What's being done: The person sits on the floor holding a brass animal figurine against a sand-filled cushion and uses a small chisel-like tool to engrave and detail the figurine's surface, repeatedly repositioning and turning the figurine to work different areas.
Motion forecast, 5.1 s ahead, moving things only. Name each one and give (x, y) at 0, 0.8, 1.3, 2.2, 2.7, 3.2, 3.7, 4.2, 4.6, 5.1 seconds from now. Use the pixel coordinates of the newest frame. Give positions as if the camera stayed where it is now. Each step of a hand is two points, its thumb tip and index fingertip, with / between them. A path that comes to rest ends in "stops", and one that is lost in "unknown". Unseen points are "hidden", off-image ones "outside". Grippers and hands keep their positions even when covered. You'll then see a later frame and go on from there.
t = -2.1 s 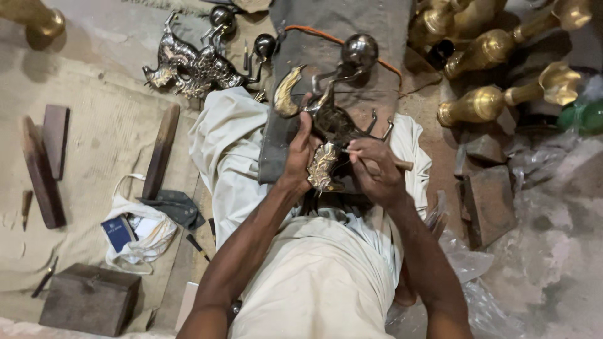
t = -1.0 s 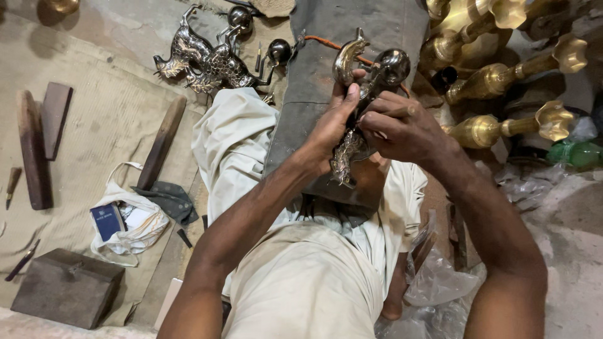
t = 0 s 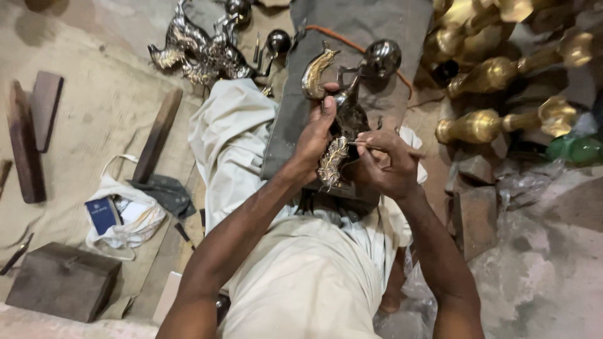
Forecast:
dark metal horse figurine with gold mane and tail: (349, 113) (340, 119) (346, 120) (349, 125) (355, 129) (353, 128) (355, 128) (360, 129) (364, 133) (365, 131)
small wooden-handled engraving chisel: (386, 148) (372, 146) (381, 150) (393, 163) (383, 172) (386, 169) (386, 166) (392, 171) (398, 195) (393, 186)
left hand: (328, 97)/(339, 85) (315, 108)/(324, 98) (319, 106)/(327, 96) (326, 117)/(329, 106) (328, 124)/(324, 111) (326, 121)/(322, 108) (328, 121)/(323, 108) (330, 119)/(326, 107) (343, 134)/(326, 120) (341, 131)/(325, 119)
right hand: (359, 148)/(368, 139) (347, 144)/(352, 143) (352, 150)/(359, 150) (367, 158)/(376, 155) (360, 163)/(367, 163) (361, 165)/(369, 163) (362, 162)/(368, 157) (367, 163)/(375, 162) (379, 183)/(388, 184) (372, 174)/(383, 175)

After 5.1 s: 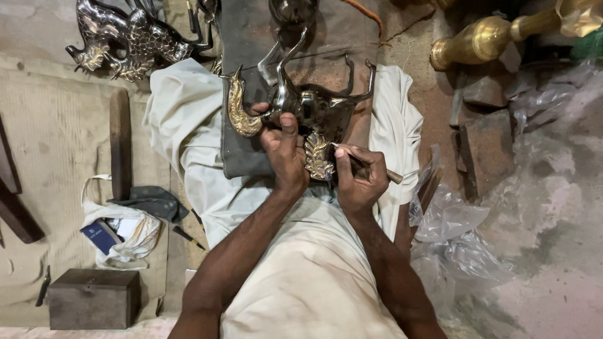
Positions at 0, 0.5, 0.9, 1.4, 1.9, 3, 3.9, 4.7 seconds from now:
dark metal horse figurine with gold mane and tail: (318, 106) (314, 104) (312, 103) (298, 114) (304, 108) (302, 108) (275, 111) (273, 130)
small wooden-handled engraving chisel: (367, 162) (362, 165) (362, 162) (373, 180) (357, 143) (354, 136) (322, 141) (316, 166)
left hand: (285, 118)/(266, 102) (281, 117)/(264, 100) (276, 115)/(263, 98) (273, 88)/(288, 70) (304, 79)/(316, 55) (293, 82)/(306, 54) (245, 99)/(257, 77) (241, 136)/(247, 117)
right hand: (341, 153)/(353, 151) (332, 159)/(342, 156) (333, 161)/(341, 157) (333, 178)/(344, 172) (315, 137)/(315, 137) (308, 137)/(310, 135) (284, 141)/(285, 138) (287, 159)/(290, 160)

